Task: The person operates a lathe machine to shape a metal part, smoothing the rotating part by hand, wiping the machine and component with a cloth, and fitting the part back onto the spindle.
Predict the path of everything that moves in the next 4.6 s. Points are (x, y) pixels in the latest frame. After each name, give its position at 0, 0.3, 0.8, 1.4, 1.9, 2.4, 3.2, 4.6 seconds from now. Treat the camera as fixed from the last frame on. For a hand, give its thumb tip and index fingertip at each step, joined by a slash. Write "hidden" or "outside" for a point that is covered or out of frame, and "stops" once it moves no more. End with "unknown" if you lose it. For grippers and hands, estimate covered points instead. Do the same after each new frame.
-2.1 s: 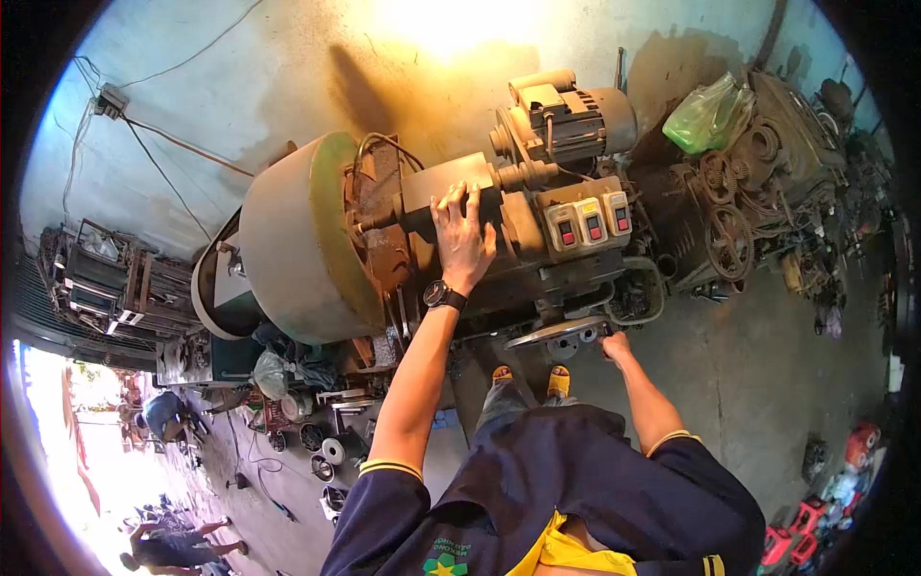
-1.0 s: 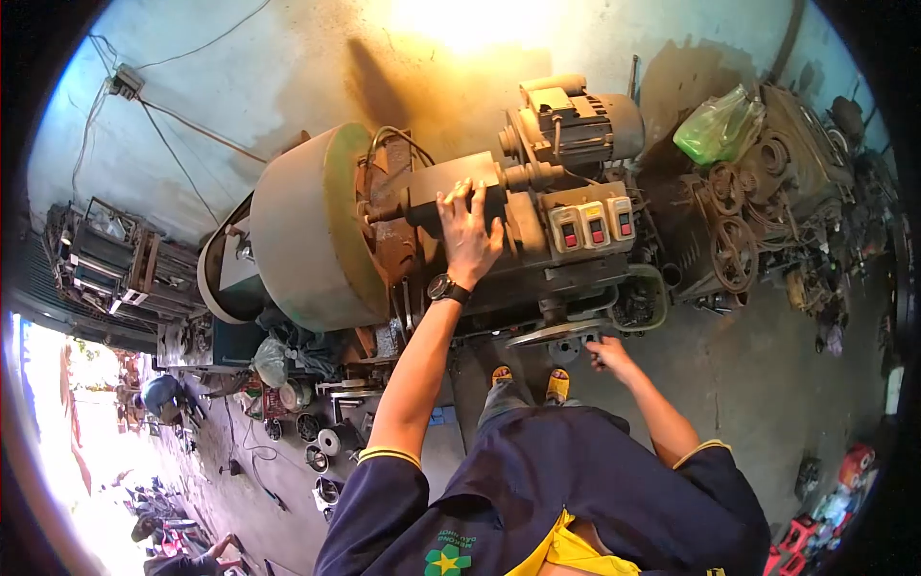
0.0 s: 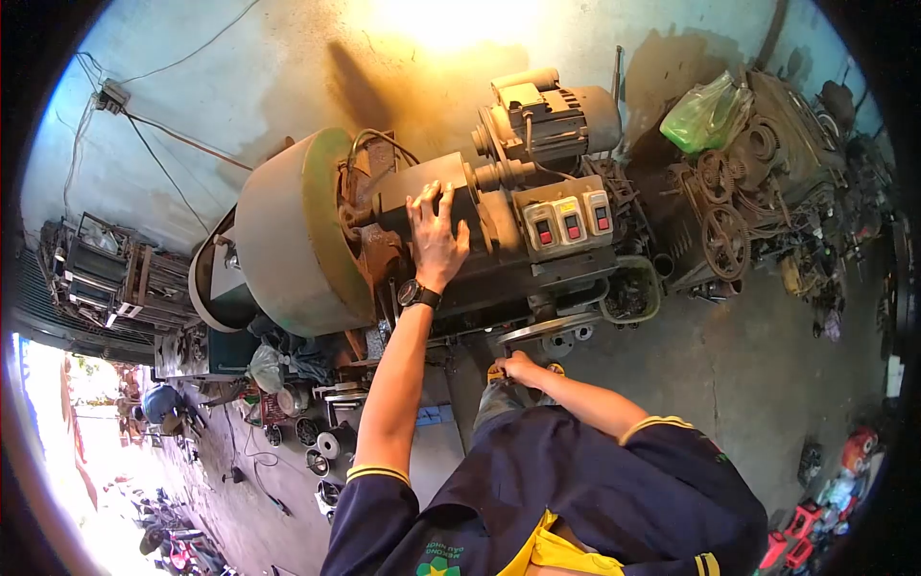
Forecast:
metal crank handwheel: (548, 327) (541, 329) (544, 328) (549, 327) (542, 330) (546, 329) (546, 329) (519, 329)
left hand: (462, 223)/(452, 185) (466, 223)/(449, 184) (465, 224)/(451, 183) (462, 222)/(449, 185) (464, 222)/(448, 186) (482, 227)/(470, 194) (560, 281)/(551, 232) (456, 222)/(440, 183)
right hand: (494, 360)/(498, 368) (569, 339)/(573, 347) (572, 341)/(579, 346) (502, 359)/(504, 365) (591, 341)/(597, 343) (597, 340)/(600, 340) (595, 272)/(583, 230) (497, 357)/(507, 357)

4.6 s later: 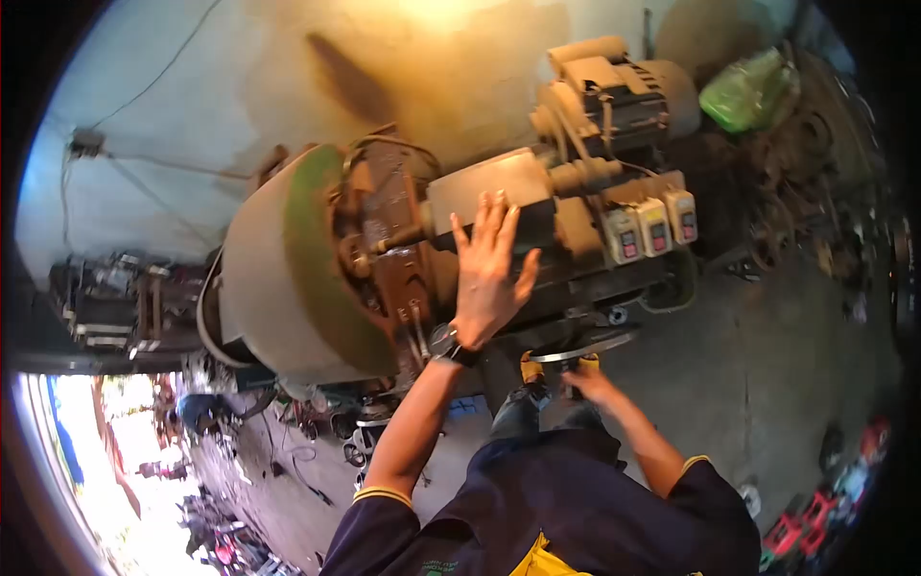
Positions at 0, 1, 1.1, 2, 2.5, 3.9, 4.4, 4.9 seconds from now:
metal crank handwheel: (584, 346) (556, 350) (553, 348) (546, 347) stops
curved hinged chuck guard: (295, 266) (295, 266) (295, 266) (242, 139) (271, 149) (272, 168) stops
sliding grinding head with motor: (489, 196) (515, 174) (517, 169) (496, 193) stops
small shiny steel gear: (238, 306) (238, 306) (238, 306) (238, 306) (238, 306) (355, 295) (336, 265) (325, 259)
left hand: (533, 256)/(513, 207) (334, 400)/(282, 399) (327, 385)/(272, 387) (158, 139)/(144, 133) (199, 145)/(178, 123) (275, 278)/(256, 255) (260, 263)/(258, 253) (260, 264)/(257, 253)
right hand: (562, 378)/(570, 373) (607, 366)/(614, 365) (613, 363)/(620, 357) (371, 388)/(377, 377) (346, 364)/(346, 358) (352, 300)/(352, 287) (340, 270)/(342, 260) (330, 268)/(332, 253)

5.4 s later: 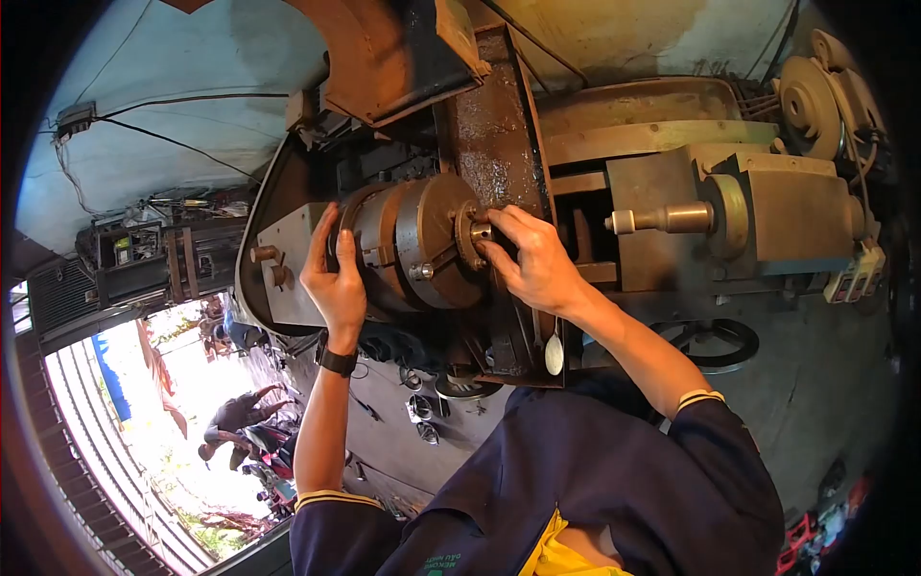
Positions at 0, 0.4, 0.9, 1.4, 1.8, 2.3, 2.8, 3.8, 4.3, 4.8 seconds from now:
round lathe chuck: (412, 243) (424, 238) (452, 231) (450, 235) (450, 242) (435, 231) (424, 237) (388, 285) (374, 299) (382, 304)
small shiny steel gear: (479, 230) (491, 238) (485, 230) (482, 241) (474, 245) (466, 248) (469, 242) hidden hidden (408, 302)
long curved metal wrench: hidden hidden hidden hidden hidden hidden hidden (539, 327) (534, 327) (460, 404)
left hand: (343, 232)/(334, 209) (460, 314)/(444, 260) (452, 301)/(476, 226) (452, 278)/(486, 227) (452, 274)/(476, 230) (393, 256)/(376, 186) (345, 242)/(338, 215) (333, 258)/(319, 237) (335, 285)/(309, 263) (404, 269)/(407, 234)
right hand: (485, 245)/(484, 215) (517, 179)/(495, 186) (484, 163)/(456, 189) (487, 163)/(456, 197) (481, 181)/(467, 201) (475, 173)/(457, 205) (478, 172)/(470, 208) (542, 373)/(552, 355) (541, 370)/(554, 361) (489, 448)/(470, 432)

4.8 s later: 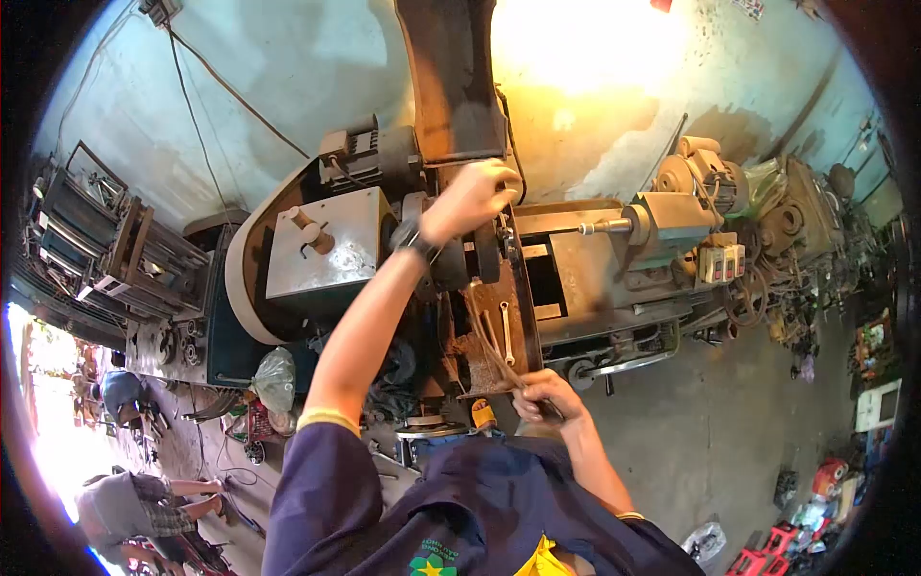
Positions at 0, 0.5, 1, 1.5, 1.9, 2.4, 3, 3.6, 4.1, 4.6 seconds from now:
small shiny steel gear: (505, 223) (507, 239) (507, 242) (506, 239) (515, 229) (429, 214) (352, 247) stops
long curved metal wrench: (497, 353) (493, 338) (488, 333) (482, 332) (497, 356) (524, 322) hidden hidden hidden hidden
dark cloth rag: (399, 369) (399, 369) (399, 369) (399, 369) (399, 369) (399, 369) (373, 360) (354, 355) (383, 361) (369, 365)
left hand: (510, 201)/(513, 185) (512, 243)/(500, 222) (512, 245)/(498, 226) (522, 240)/(507, 229) (530, 227)/(523, 220) (428, 216)/(425, 202) (338, 336)/(327, 314) (325, 363)/(325, 350) (365, 369)/(355, 353) (685, 339)/(693, 318)
right hand: (528, 390)/(503, 385) (491, 336)/(479, 327) (488, 334)/(476, 328) (480, 331)/(468, 327) (524, 386)/(513, 391) (535, 362)/(542, 342) (387, 351)/(389, 346) (383, 351)/(391, 343) (455, 362)/(456, 353) (720, 282)/(739, 269)

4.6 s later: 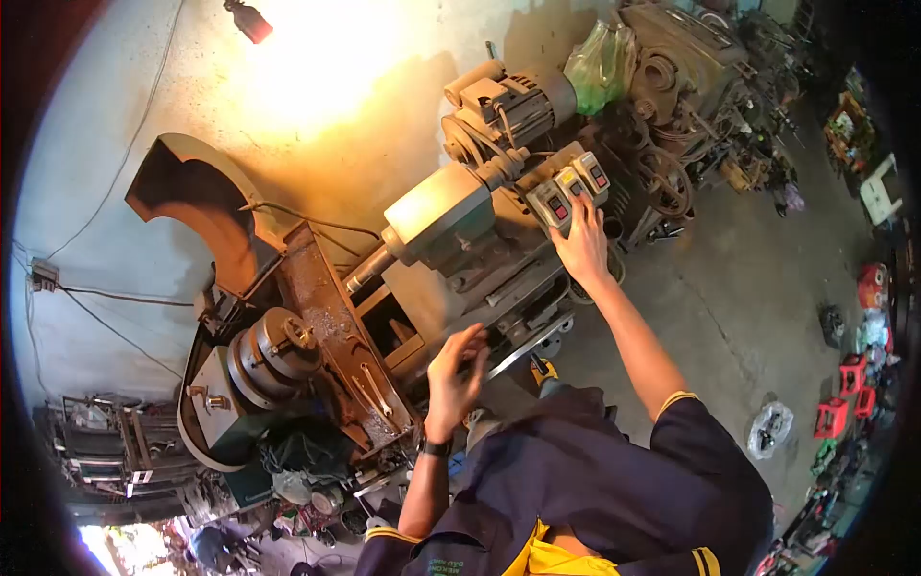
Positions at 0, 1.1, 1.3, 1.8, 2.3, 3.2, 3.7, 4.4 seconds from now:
strip of sandpaper: hidden (507, 209) (543, 246) (491, 333) (436, 360) (368, 375) (354, 378) (340, 331)
left hand: (482, 354)/(477, 329) (481, 365)/(475, 348) (473, 370)/(468, 356) (499, 343)/(502, 337) (445, 372)/(449, 367) (380, 440)/(386, 434) (368, 451)/(373, 443) (222, 423)/(216, 417)
right hand: (554, 229)/(573, 197) (523, 229)/(522, 225) (579, 241)/(574, 236) (498, 315)/(485, 311) (443, 360)/(438, 360) (376, 378)/(376, 375) (368, 381)/(367, 377) (354, 328)/(352, 331)

